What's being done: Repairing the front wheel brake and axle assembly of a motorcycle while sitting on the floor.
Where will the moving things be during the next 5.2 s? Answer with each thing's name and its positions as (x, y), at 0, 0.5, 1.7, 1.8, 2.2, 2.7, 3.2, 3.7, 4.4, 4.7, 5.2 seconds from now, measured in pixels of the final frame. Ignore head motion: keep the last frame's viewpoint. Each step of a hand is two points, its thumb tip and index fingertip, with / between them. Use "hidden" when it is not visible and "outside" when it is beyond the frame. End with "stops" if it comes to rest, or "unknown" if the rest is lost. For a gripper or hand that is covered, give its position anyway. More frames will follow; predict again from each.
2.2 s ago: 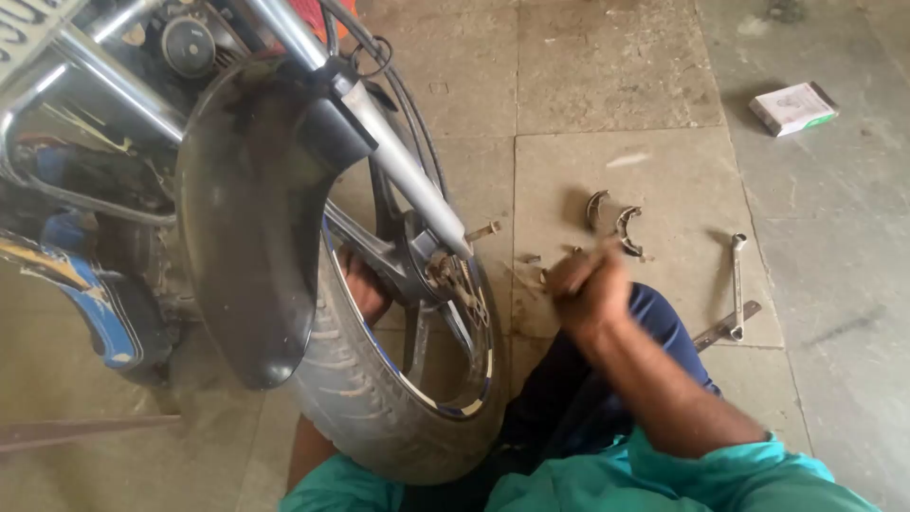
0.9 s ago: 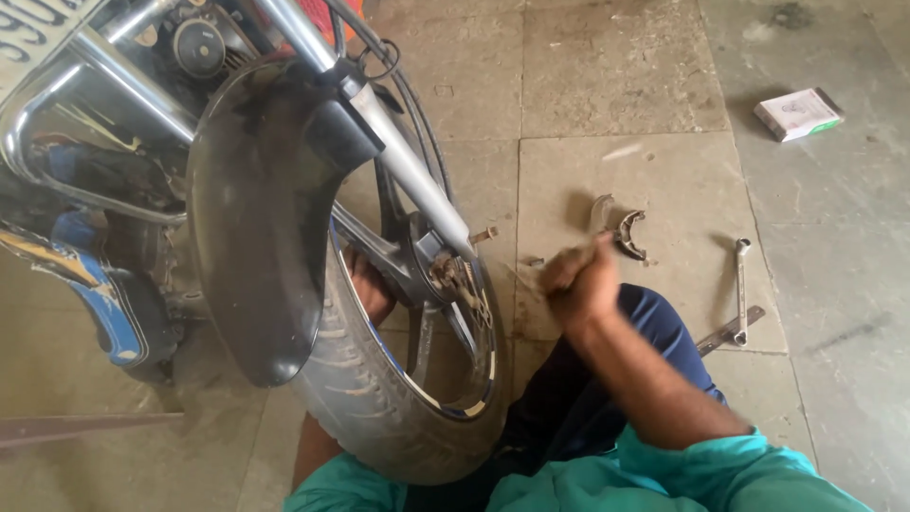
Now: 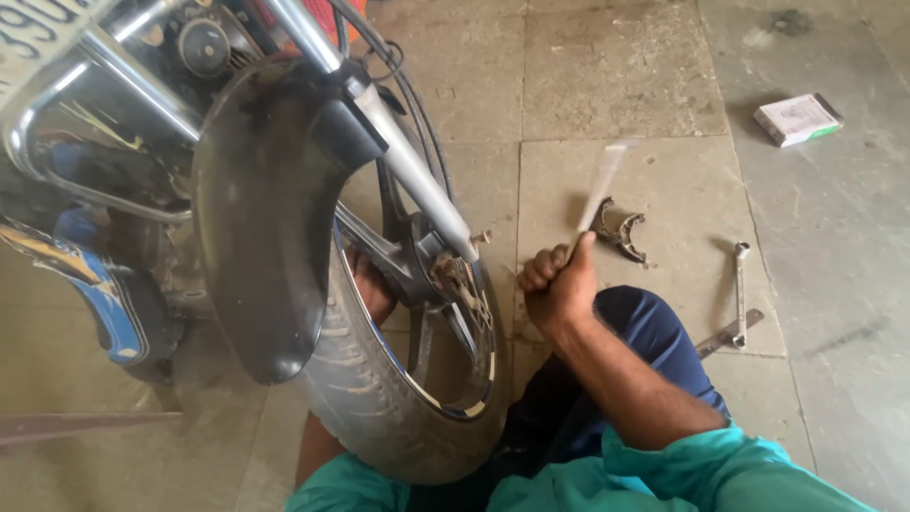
offset ring spanner: (594, 203) (577, 226) (592, 207) (502, 253) (486, 262) (482, 261) (709, 259) (691, 353) (668, 319) stops
motorcycle front wheel: (409, 289) (408, 289) (407, 288) (405, 290) (407, 287) (405, 281) (391, 279) (409, 289) (387, 326) (382, 361) (369, 332)
axle bolt: (485, 236) (480, 241) (472, 240) (470, 243) (468, 271) stops
left hand: (383, 288)/(388, 262) (379, 288)/(388, 261) (384, 277)/(383, 253) (382, 279)/(387, 253) (381, 273)/(384, 250) (383, 283)/(382, 255) (337, 429)/(323, 411) (323, 415)/(363, 370) (315, 494)/(352, 410) (325, 504)/(359, 442) (314, 503)/(352, 439)
right hand: (576, 237)/(554, 274) (594, 248)/(558, 279) (581, 248)/(553, 272) (524, 267)/(519, 291) (511, 275)/(496, 308) (501, 287)/(492, 326) (701, 287)/(702, 289) (674, 397)/(682, 391) (731, 245)/(725, 229) (470, 306)/(474, 300) (456, 297)/(475, 283)

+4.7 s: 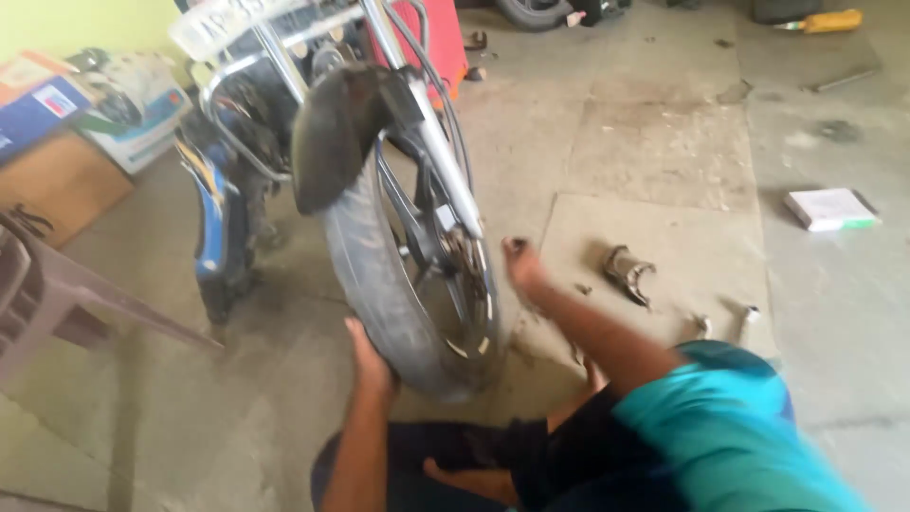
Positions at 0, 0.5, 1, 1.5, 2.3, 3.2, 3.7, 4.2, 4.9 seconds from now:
motorcycle front wheel: (421, 245) (417, 240) (403, 243) (386, 251) (373, 240) (397, 221) (387, 219) (375, 226) (375, 226)
brake cable with spring: hidden hidden (498, 230) (493, 233) (492, 222) (477, 240) (482, 228) (484, 222) (480, 233)
metal brake lever arm: (488, 213) (488, 213) (488, 213) (488, 213) (488, 213) (488, 213) (488, 213) (488, 213) (452, 247)
left hand: (348, 321)/(385, 300) (340, 323)/(380, 304) (330, 319)/(380, 298) (329, 323)/(358, 297) (328, 332)/(332, 319) (450, 290)/(413, 270) (498, 291)/(493, 278) (505, 286)/(490, 275) (488, 265)/(478, 266)
right hand: (505, 238)/(511, 242) (495, 229)/(515, 229) (490, 235)/(506, 229) (487, 241)/(504, 228) (467, 249)/(504, 219) (510, 232)/(488, 238) (489, 245)/(478, 248) (488, 239)/(480, 244) (491, 247)/(484, 241)

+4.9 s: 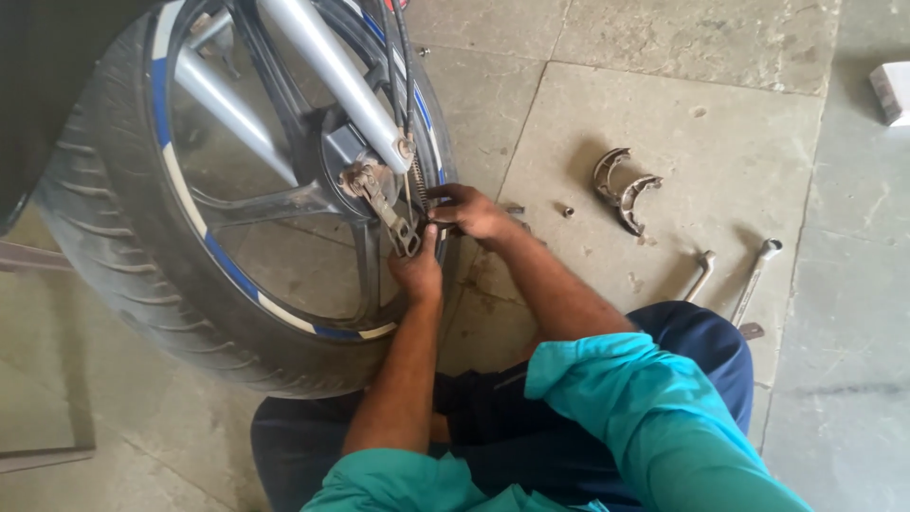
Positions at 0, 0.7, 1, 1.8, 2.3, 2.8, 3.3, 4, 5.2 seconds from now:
left hand: (432, 228)/(423, 227) (418, 230)/(417, 223) (393, 223)/(411, 219) (418, 215)/(431, 207) (420, 213)/(431, 213) (418, 215)/(429, 214) (415, 214)/(430, 208) (390, 211)/(430, 206) (408, 239)/(420, 226)
right hand: (429, 210)/(429, 194) (486, 236)/(489, 226) (479, 220)/(494, 200) (461, 288)/(458, 272) (458, 289)/(458, 270) (460, 289)/(458, 269) (439, 276)/(441, 261) (427, 257)/(442, 253) (406, 217)/(421, 217)

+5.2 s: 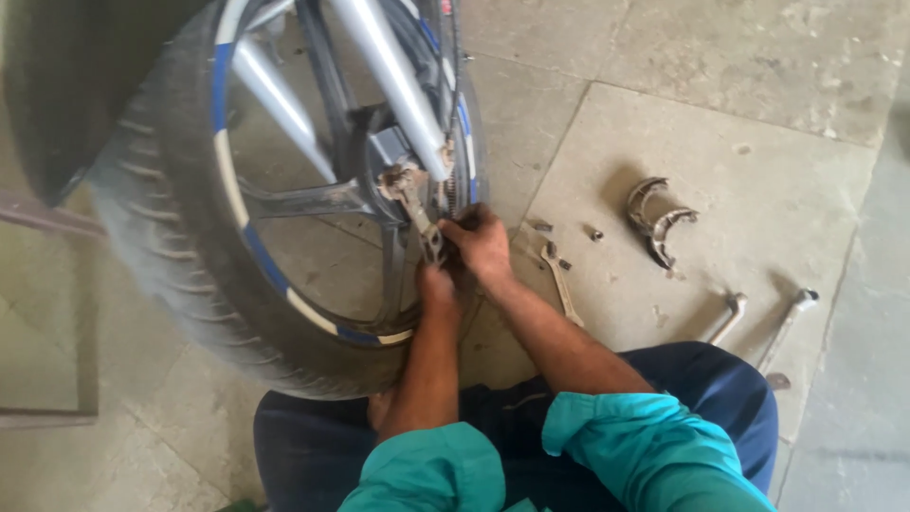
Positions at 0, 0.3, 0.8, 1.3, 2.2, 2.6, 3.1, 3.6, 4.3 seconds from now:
brake cable with spring: (449, 192) (451, 190) (450, 187) (454, 195) (457, 191) (462, 186) (468, 181) (464, 184) (457, 177)
metal brake lever arm: (418, 215) (417, 215) (421, 215) (422, 214) (433, 209) (436, 206) (436, 206) (435, 204) (424, 204)
left hand: (439, 243)/(452, 231) (427, 245)/(439, 235) (438, 251)/(449, 234) (458, 244)/(458, 240) (432, 226)/(446, 215) (437, 210)/(445, 206) (445, 251)/(439, 226) (467, 238)/(441, 214) (461, 236)/(428, 223)
right hand: (444, 222)/(458, 223) (443, 221)/(459, 217) (446, 209)/(446, 199) (482, 191)/(479, 179) (459, 221)/(452, 216) (456, 209)/(443, 206) (463, 207)/(452, 203) (462, 216)/(461, 200) (571, 220)/(576, 219)

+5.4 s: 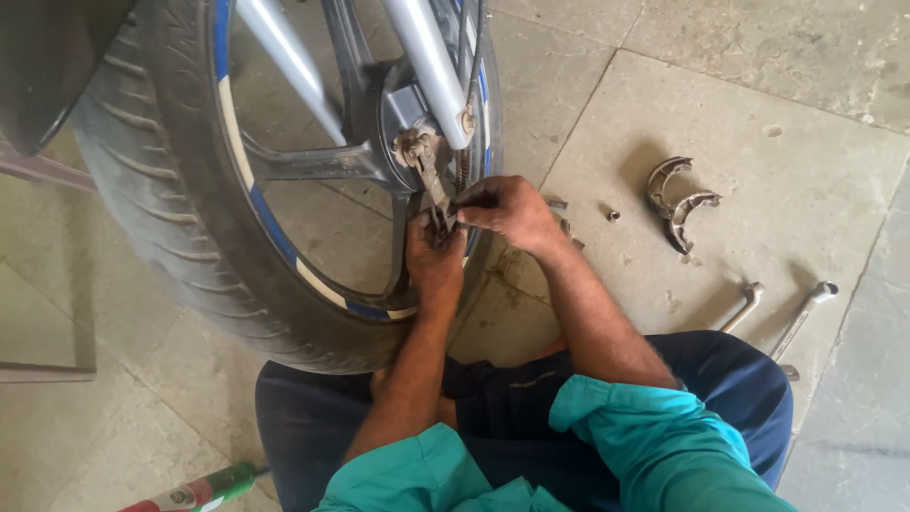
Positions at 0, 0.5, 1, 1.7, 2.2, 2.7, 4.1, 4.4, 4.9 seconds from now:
small dark barrel pin: (579, 245) (579, 245) (579, 245) (579, 245) (579, 245) (579, 245) (454, 232) (455, 231) (461, 225)
left hand: (460, 232)/(438, 210) (461, 227)/(439, 210) (458, 220)/(436, 212) (463, 222)/(439, 214) (461, 222)/(438, 208) (460, 232)/(443, 212) (456, 241)/(420, 211) (460, 233)/(418, 209) (464, 239)/(414, 206)
right hand: (459, 215)/(462, 206) (453, 217)/(461, 205) (453, 217)/(455, 202) (459, 207)/(467, 205) (460, 211)/(467, 203) (617, 192)/(621, 194) (462, 229)/(468, 217) (457, 231)/(466, 214) (464, 220)/(472, 214)

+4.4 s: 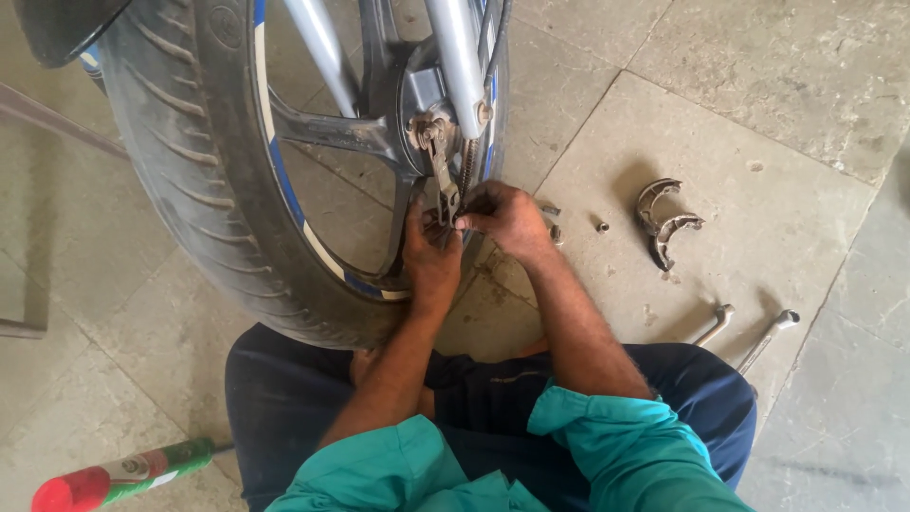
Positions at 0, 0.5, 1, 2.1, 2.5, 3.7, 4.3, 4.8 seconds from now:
left hand: (459, 227)/(420, 197) (462, 233)/(417, 193) (466, 227)/(433, 200) (467, 205)/(448, 206) stops
right hand: (457, 224)/(466, 208) (464, 214)/(471, 209) (475, 202)/(478, 198) (468, 178)/(452, 169) (464, 181)/(452, 168) (463, 176)/(440, 181) (468, 162)/(448, 163) (473, 161)/(450, 161)

